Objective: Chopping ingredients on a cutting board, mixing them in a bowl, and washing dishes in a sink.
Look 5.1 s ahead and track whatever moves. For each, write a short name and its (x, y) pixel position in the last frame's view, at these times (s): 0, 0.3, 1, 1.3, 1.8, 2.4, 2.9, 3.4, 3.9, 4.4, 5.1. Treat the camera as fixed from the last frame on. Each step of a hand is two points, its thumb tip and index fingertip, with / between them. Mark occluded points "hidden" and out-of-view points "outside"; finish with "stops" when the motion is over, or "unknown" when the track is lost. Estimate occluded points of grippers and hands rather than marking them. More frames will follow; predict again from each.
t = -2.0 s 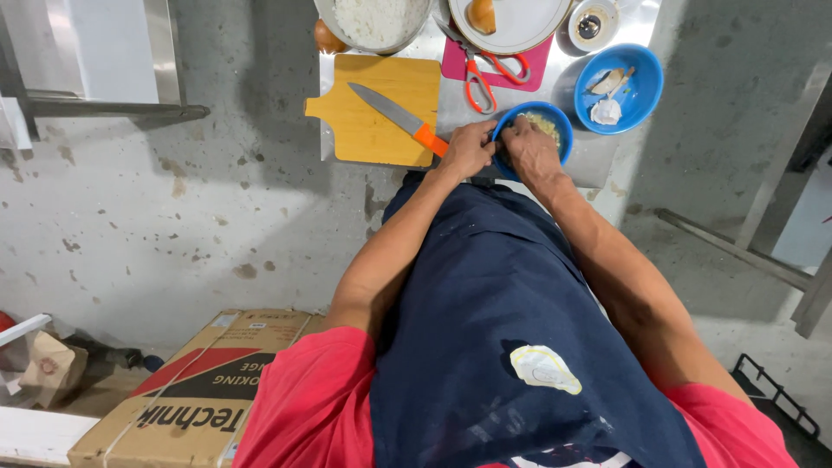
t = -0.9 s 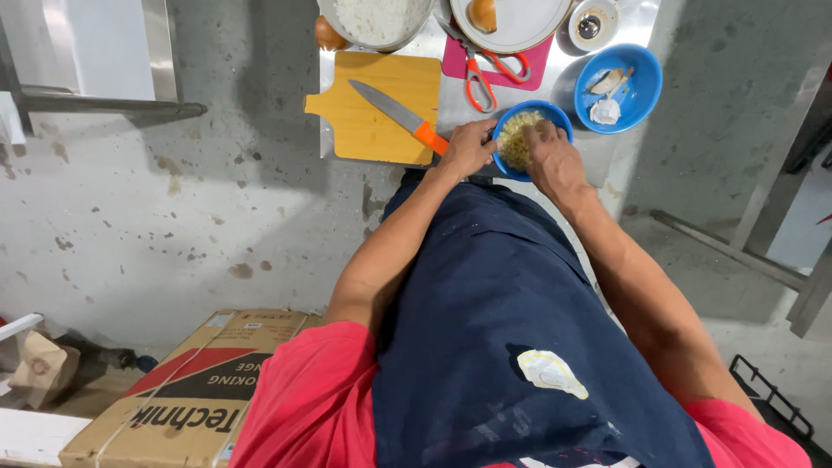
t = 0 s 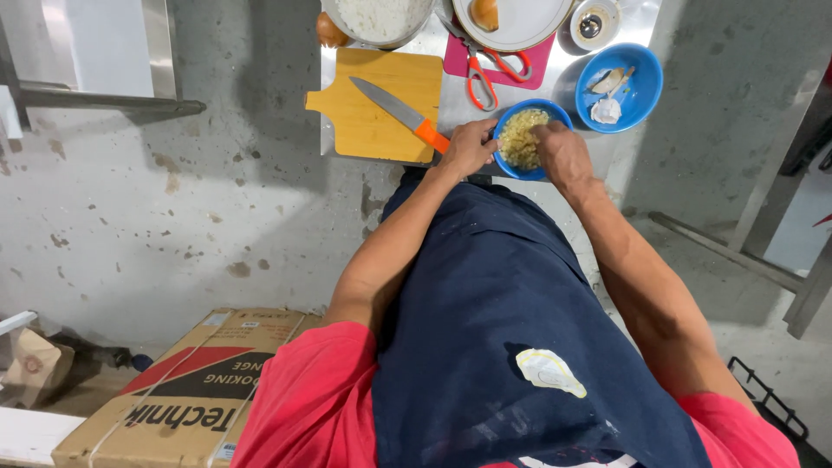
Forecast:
right hand: (542, 146)/(536, 132) (528, 156)/(527, 123) (505, 146)/(506, 131) (522, 143)/(517, 126) (527, 145)/(520, 132) (537, 143)/(525, 125) (525, 152)/(517, 124) (521, 149)/(515, 119) (516, 141)/(513, 119) (517, 138)/(514, 124) (532, 150)/(523, 120)

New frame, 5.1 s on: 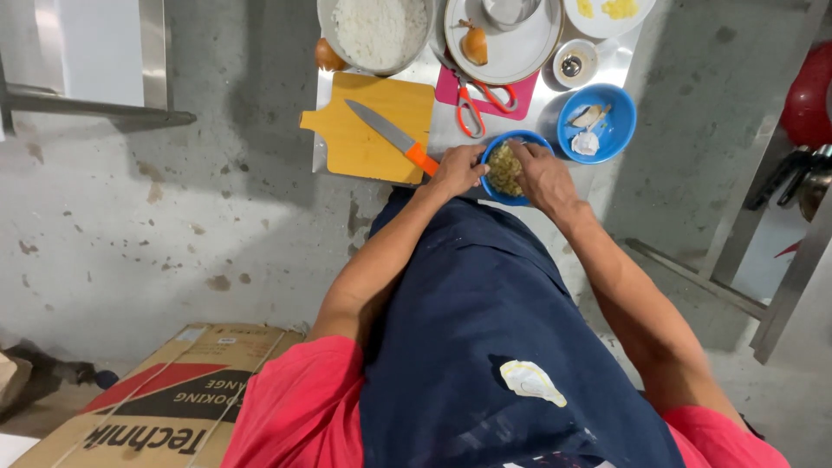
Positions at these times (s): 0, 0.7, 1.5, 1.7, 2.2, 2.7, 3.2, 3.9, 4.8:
left hand: (488, 167)/(489, 158) (488, 167)/(488, 150) (486, 169)/(488, 150) (483, 165)/(481, 145) (469, 192)/(467, 173) (424, 256)/(417, 240) (388, 318)/(384, 305) (468, 324)/(467, 308) (757, 458)/(754, 442)
right hand: (520, 178)/(512, 149) (527, 182)/(520, 164) (527, 174)/(528, 166) (534, 174)/(527, 163) (524, 169)/(516, 161) (522, 168)/(519, 160) (580, 238)/(584, 227) (581, 409)/(585, 404) (702, 440)/(701, 434)

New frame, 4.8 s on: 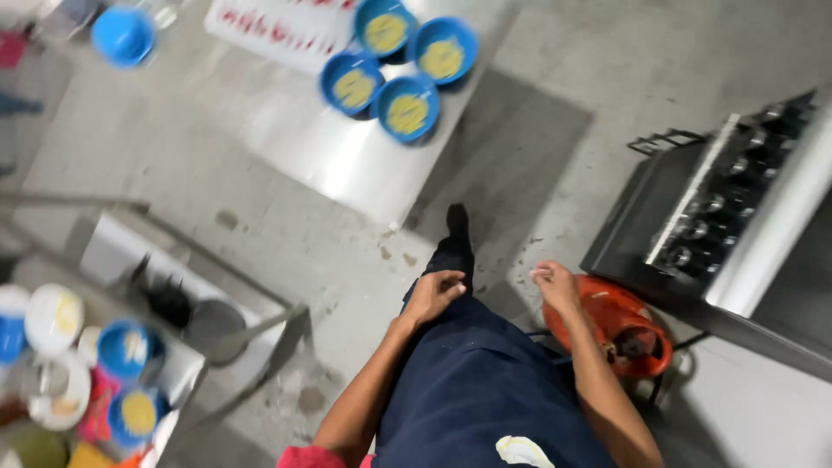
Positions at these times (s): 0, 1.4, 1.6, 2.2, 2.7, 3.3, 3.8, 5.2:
left hand: (464, 289)/(463, 275) outside outside outside outside outside outside outside
right hand: (534, 274)/(538, 266) outside outside outside outside outside outside outside

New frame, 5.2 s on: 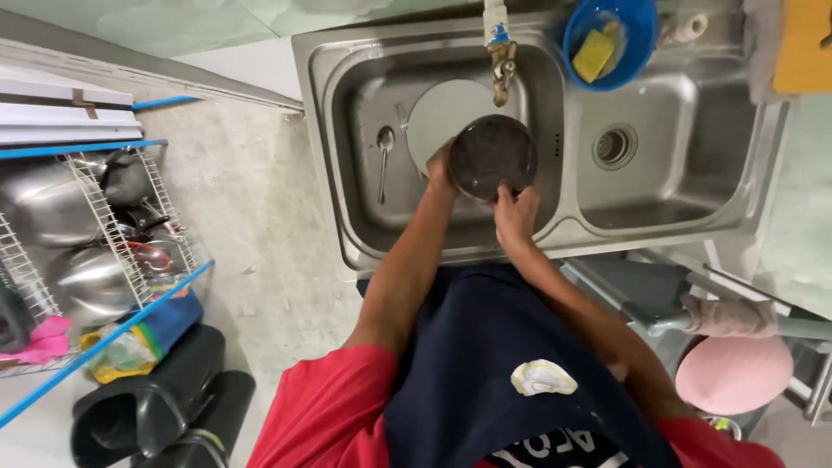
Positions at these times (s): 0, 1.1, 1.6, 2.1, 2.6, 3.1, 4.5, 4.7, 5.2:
dark brown bowl: (493, 157) (503, 159) (500, 179) (438, 137) (452, 123) (441, 116) stops
metal tap handle: (503, 65) (503, 65) (503, 65) (503, 65) (487, 78) stops
left hand: (449, 141)/(461, 134) (467, 153)/(473, 152) (454, 168)/(454, 140) (406, 157)/(396, 141) (441, 125)/(428, 116) (452, 120)/(457, 111) (497, 101)/(490, 97) (491, 100)/(488, 95) (486, 72)/(497, 78)
right hand: (499, 180)/(506, 165) (501, 181)/(512, 160) (445, 182)/(445, 157) (480, 150)/(493, 136) (469, 97)/(487, 84) (498, 99)/(510, 103) (497, 90)/(490, 68) (495, 102)/(486, 101) (537, 82)/(523, 81)

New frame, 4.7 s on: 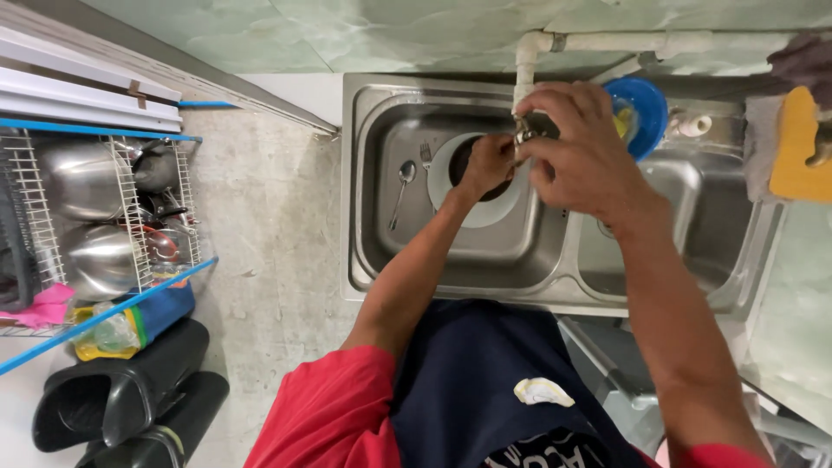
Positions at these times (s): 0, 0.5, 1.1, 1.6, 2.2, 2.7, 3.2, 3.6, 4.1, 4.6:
left hand: (521, 155)/(519, 149) (521, 130)/(530, 136) (505, 167)/(487, 138) (518, 179)/(531, 156) (540, 207)/(539, 198) (512, 144)/(496, 134) (503, 168)/(504, 163) (467, 190)/(463, 180) (465, 182)/(445, 165) (444, 188)/(434, 163)
right hand: (532, 160)/(525, 157) (568, 148)/(556, 145) (494, 136)/(480, 137) (459, 196)/(453, 184) (460, 145)/(462, 136) (463, 164)/(473, 151) (513, 146)/(480, 150) (538, 160)/(543, 150) (512, 150)/(532, 155) (503, 154)/(538, 123)

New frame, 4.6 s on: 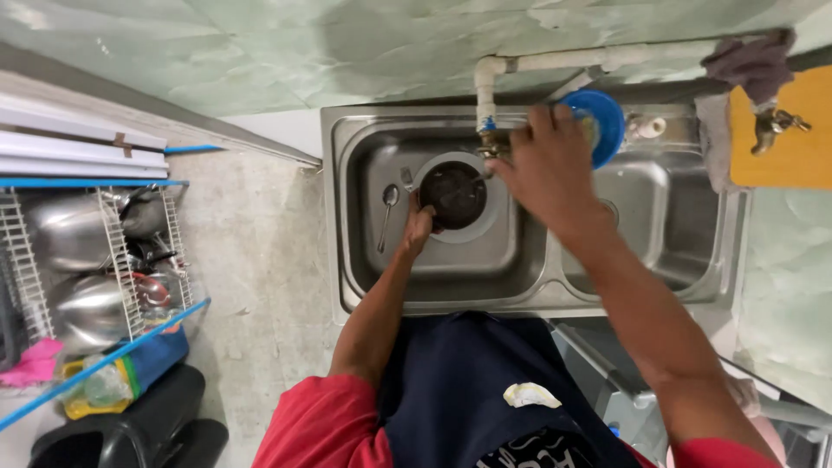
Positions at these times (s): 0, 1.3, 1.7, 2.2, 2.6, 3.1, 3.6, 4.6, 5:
dark brown bowl: (452, 195) (467, 184) (481, 210) (536, 203) (500, 210) (468, 209) (463, 223) (436, 245) (460, 231)
yellow sponge: (582, 143) (582, 143) (580, 138) hidden hidden hidden hidden (460, 200) hidden
left hand: (433, 209)/(421, 186) (395, 191)/(380, 168) (417, 210)/(406, 189) (448, 191)/(452, 177) (440, 193)/(442, 179) (425, 183)/(425, 168) (435, 215)/(413, 184) (432, 199)/(438, 180) (441, 202)/(447, 181)
right hand: (483, 171)/(512, 141) (591, 148)/(597, 136) (582, 133)/(588, 132) (473, 216)/(470, 209) (454, 217)/(446, 206) (459, 250)/(448, 221) (453, 249)/(445, 232) (477, 235)/(465, 216) (451, 221)/(445, 210)

